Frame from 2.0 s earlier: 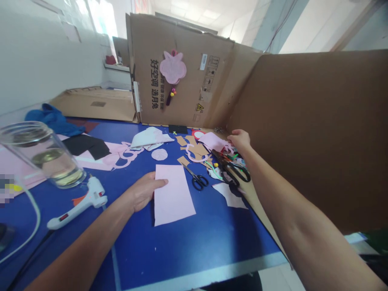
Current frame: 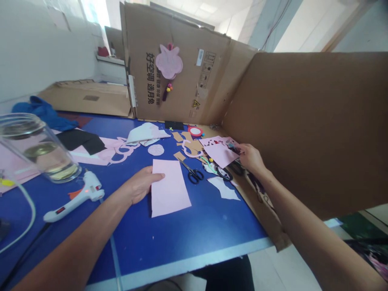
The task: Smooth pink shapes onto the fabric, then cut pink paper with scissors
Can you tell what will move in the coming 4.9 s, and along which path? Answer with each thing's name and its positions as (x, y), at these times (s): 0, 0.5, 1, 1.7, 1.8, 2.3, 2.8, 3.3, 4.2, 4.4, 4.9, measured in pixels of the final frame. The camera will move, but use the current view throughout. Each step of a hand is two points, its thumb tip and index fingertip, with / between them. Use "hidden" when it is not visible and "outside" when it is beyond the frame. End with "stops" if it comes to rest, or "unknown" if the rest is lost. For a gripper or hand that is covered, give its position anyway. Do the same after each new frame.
large pink rectangular sheet: (170, 187) (168, 187) (168, 187) (167, 190) (168, 191) (168, 198) stops
white cloth: (146, 133) (146, 133) (146, 134) (198, 110) (198, 113) (170, 136) (159, 149) (155, 164) (137, 129) (134, 123) (134, 123)
pink flower-shaped outline cutouts: (121, 150) (121, 150) (121, 150) (121, 150) (121, 150) (121, 150) (121, 150) (121, 150) (121, 150) (118, 152) (127, 156)
left hand: (169, 177)/(170, 172) (168, 180)/(171, 174) (167, 181)/(171, 175) (168, 182)/(171, 175) (168, 181)/(170, 174) (163, 169)/(154, 143) (136, 140)/(145, 137) (150, 151)/(157, 154) (173, 178)/(176, 174) (173, 186)/(177, 183) (159, 173)/(163, 172)
right hand: (241, 154)/(232, 146) (177, 142)/(168, 140) (160, 124)/(153, 126) (205, 87)/(201, 79) (205, 89)/(201, 82) (174, 115)/(165, 107) (173, 121)/(173, 117) (157, 158)/(160, 159) unknown

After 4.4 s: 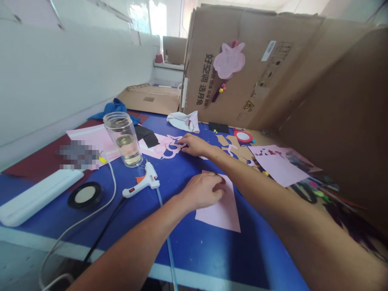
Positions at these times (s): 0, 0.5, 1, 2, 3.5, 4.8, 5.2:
smaller pink sheet: (282, 170) (282, 170) (282, 170) (282, 170) (278, 166) (252, 154) (242, 160)
pink flower-shaped outline cutouts: (173, 146) (177, 151) (179, 150) (180, 152) (185, 152) stops
left hand: (221, 191)/(225, 188) (206, 173)/(210, 173) (197, 171)/(195, 167) (198, 172)/(195, 168) (213, 185)/(218, 186) (215, 185)/(221, 188) (213, 181)/(219, 180)
right hand: (183, 149)/(177, 145) (192, 148)/(187, 142) (190, 142)/(189, 137) (182, 146)/(178, 139) (272, 179)/(281, 165) (265, 168)/(263, 162) (281, 156)/(286, 154)

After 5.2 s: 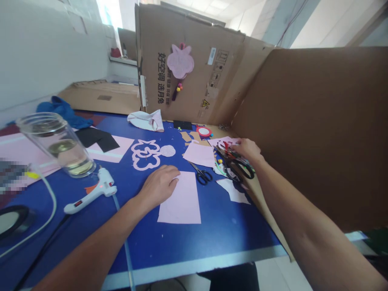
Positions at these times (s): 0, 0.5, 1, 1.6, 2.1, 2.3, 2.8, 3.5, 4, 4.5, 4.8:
large pink rectangular sheet: (181, 199) (181, 199) (181, 199) (181, 199) (181, 199) (181, 199) (181, 199) (181, 199) (178, 184) stops
pink gourd-shaped outline cutout: (226, 143) (228, 143) (224, 126) (182, 170) (181, 176) (182, 177) (180, 187) (184, 193) (198, 183) (206, 181) (208, 180)
left hand: (174, 178)/(181, 176) (174, 177)/(180, 176) (173, 165)/(175, 162) (171, 165)/(171, 158) (173, 169)/(173, 163) (176, 171)/(175, 164) (177, 176)/(177, 167) (178, 181)/(179, 173) (169, 173)/(175, 166) (163, 173)/(172, 166) (163, 174)/(173, 166)
right hand: (232, 147)/(236, 145) (235, 141)/(237, 138) (221, 138)/(222, 131) (188, 181)/(188, 174) (188, 178)/(192, 178) (189, 177)/(195, 180) (188, 189)/(193, 186) (191, 187)/(194, 182) (200, 174)/(207, 172) (206, 169)/(212, 168) (208, 167)/(214, 166)

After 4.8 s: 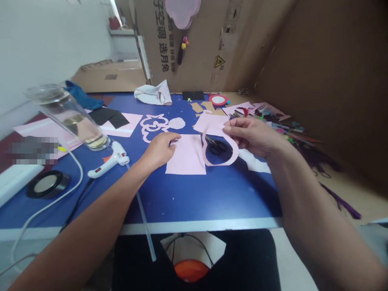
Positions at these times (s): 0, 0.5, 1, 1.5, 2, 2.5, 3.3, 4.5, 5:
pink gourd-shaped outline cutout: (219, 148) (220, 148) (220, 149) (221, 151) (228, 158) (226, 161) (223, 162) (224, 162) (222, 166)
left hand: (171, 145)/(181, 138) (171, 143)/(180, 137) (173, 142)/(181, 138) (174, 143)/(182, 138) (181, 149)/(187, 139) (188, 159)/(191, 143) (189, 159)/(189, 142) (169, 140)/(170, 136) (177, 147)/(171, 142)
right hand: (218, 132)/(226, 131) (218, 132)/(225, 132) (217, 134)/(224, 134) (218, 134)/(224, 134) (221, 139)/(224, 136) (219, 147)/(224, 143) (224, 148)/(225, 147) (213, 140)/(209, 139) (195, 153)/(198, 159)

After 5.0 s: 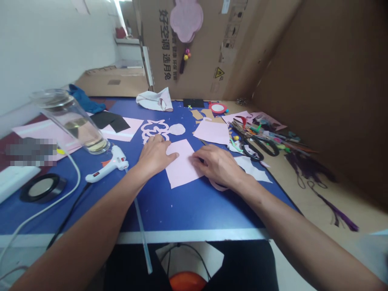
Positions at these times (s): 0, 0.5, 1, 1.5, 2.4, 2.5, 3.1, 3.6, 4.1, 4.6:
large pink rectangular sheet: (181, 163) (178, 166) (178, 162) (185, 154) (191, 136) (191, 136) (192, 133) (184, 126) (173, 119) (171, 118)
pink gourd-shaped outline cutout: (218, 185) (218, 185) (218, 185) (218, 185) (218, 185) (218, 185) (218, 185) (218, 185) (218, 185) (225, 171)
small black scissors: (206, 144) (206, 144) (206, 144) (206, 144) (206, 144) (206, 144) (206, 144) (206, 144) (213, 151) (208, 149)
left hand: (177, 153)/(171, 147) (175, 149)/(171, 146) (166, 142)/(169, 144) (170, 135)/(168, 134) (187, 143)/(188, 141) (187, 144)/(188, 141) (190, 147)/(190, 143) (179, 137)/(181, 134) (168, 129)/(171, 124) (166, 128)/(168, 124)
right hand: (195, 160)/(198, 166) (189, 163)/(194, 170) (193, 161)/(191, 162) (199, 150)/(199, 150) (206, 138)/(209, 138) (205, 138)/(208, 138) (208, 137)/(211, 137) (217, 137)/(216, 136) (213, 153)/(217, 154) (214, 154)/(217, 157)

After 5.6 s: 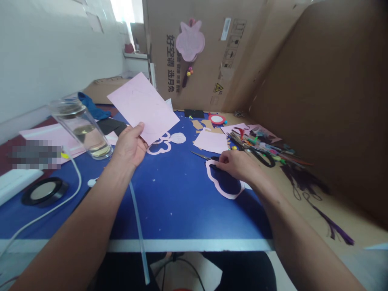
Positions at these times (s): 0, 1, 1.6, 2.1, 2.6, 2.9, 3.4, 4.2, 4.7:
large pink rectangular sheet: (143, 108) (139, 105) (187, 129) (190, 127) (161, 107) (153, 106) (156, 107) (161, 113) (169, 121)
pink gourd-shaped outline cutout: (225, 179) (189, 183) (189, 183) (189, 183) (189, 183) (189, 183) (191, 176) (192, 184) (198, 194)
small black scissors: (211, 161) (211, 160) (200, 164) (196, 167) (179, 146) (173, 141) (174, 143) (176, 148) (177, 156)
left hand: (144, 123)/(141, 111) (140, 122)/(138, 111) (181, 142)/(186, 133) (184, 143)/(190, 135) (160, 125)/(161, 117) (154, 125)/(155, 114) (155, 127)/(155, 115) (159, 129)/(159, 120) (166, 135)/(167, 126)
right hand: (216, 163)/(222, 167) (218, 167)/(214, 161) (198, 168)/(198, 163) (191, 169)/(193, 169) (194, 170)/(195, 164) (199, 175)/(200, 169) (200, 169)/(199, 167) (203, 193)/(193, 188) (211, 208)/(203, 197)

